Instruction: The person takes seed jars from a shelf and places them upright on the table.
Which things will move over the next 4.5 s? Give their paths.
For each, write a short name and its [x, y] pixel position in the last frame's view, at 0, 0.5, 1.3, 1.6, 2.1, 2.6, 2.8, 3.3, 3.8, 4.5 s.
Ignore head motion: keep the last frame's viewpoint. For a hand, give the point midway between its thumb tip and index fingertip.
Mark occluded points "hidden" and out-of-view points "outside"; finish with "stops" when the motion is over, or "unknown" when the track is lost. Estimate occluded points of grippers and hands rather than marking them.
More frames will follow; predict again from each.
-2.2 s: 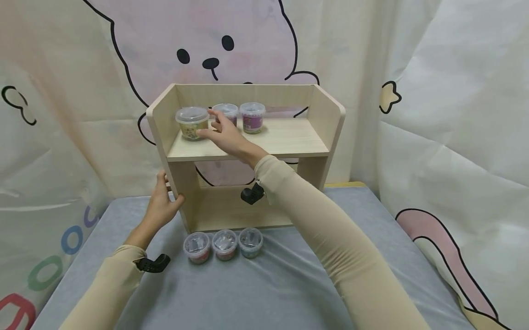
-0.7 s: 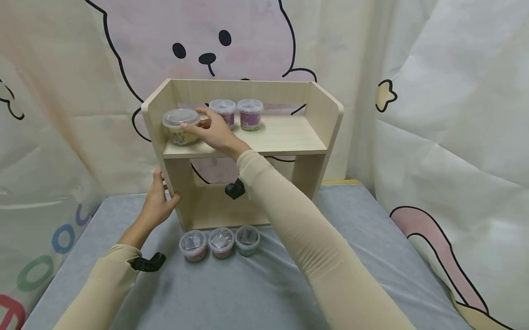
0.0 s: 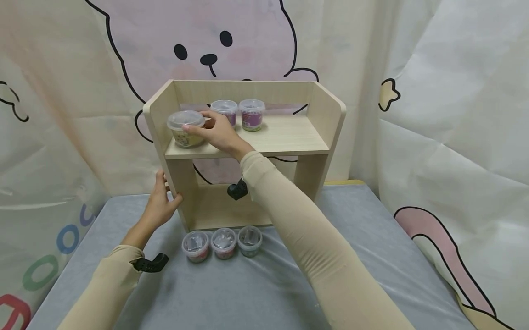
wide clear seed jar with yellow label: [187, 128] [189, 129] [191, 131] [199, 134] [220, 140] [238, 161] [243, 173] [257, 190] [269, 199] [276, 211]
right hand: [193, 119] [193, 119] [195, 122] [204, 125] [227, 130] [247, 150] [252, 163] [265, 183] [276, 194] [285, 205]

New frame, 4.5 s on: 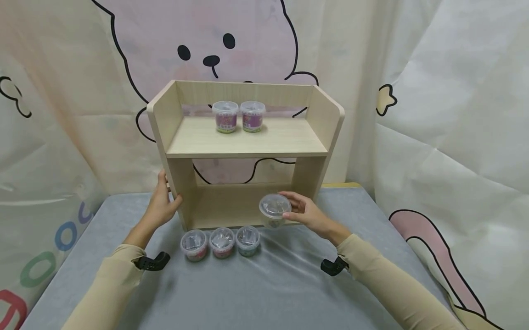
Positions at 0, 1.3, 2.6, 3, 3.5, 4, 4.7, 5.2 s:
wide clear seed jar with yellow label: [274, 210] [274, 235] stops
right hand: [283, 205] [282, 231] [286, 213] [280, 204] [276, 180] [272, 150] [265, 116] [266, 106]

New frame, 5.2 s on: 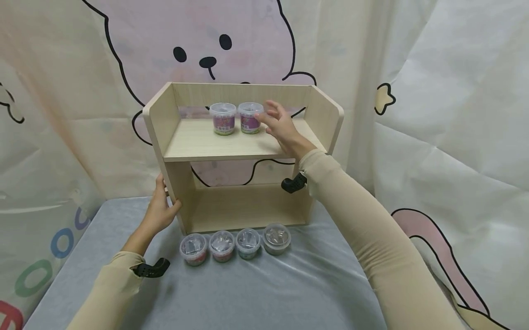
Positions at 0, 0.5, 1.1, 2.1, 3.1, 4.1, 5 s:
clear seed jar with purple label: [250, 117] [251, 118] [251, 118] [255, 116] [268, 125] [278, 160] [293, 186]
right hand: [264, 106] [259, 105] [256, 108] [261, 105] [276, 115] [286, 151] [301, 179]

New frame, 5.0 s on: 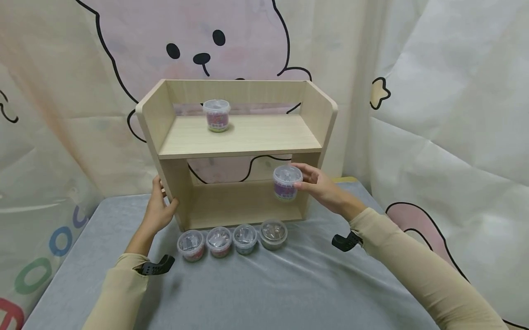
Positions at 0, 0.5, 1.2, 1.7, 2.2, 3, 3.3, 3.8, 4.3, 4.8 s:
clear seed jar with purple label: [287, 182] [289, 193] [294, 206] [298, 219] [296, 227] [297, 231] stops
right hand: [295, 175] [299, 187] [304, 202] [308, 215] [306, 225] [307, 228] [308, 220] [307, 211] [298, 201] [285, 196]

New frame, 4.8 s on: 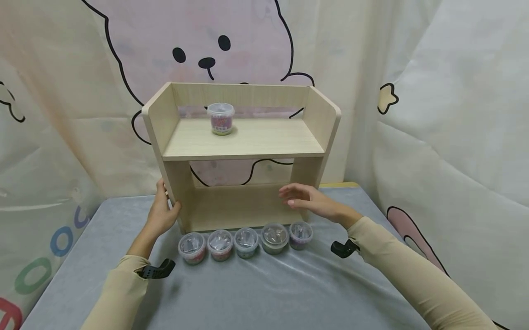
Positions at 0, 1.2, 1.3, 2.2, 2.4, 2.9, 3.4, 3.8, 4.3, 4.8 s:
right hand: [288, 198] [264, 164] [261, 159] [243, 112] [239, 111] [233, 109] [230, 107] [221, 112] [220, 114] [225, 113]

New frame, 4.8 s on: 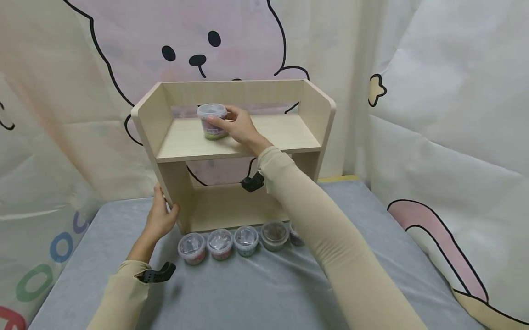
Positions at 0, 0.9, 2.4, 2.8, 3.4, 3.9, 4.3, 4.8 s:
clear seed jar with purple label: [212, 121] [231, 122] [264, 143] [272, 158] [286, 182] [299, 195] [306, 201] [315, 206]
right hand: [217, 111] [237, 110] [271, 132] [282, 150] [295, 178] [307, 193] [315, 198] [324, 204]

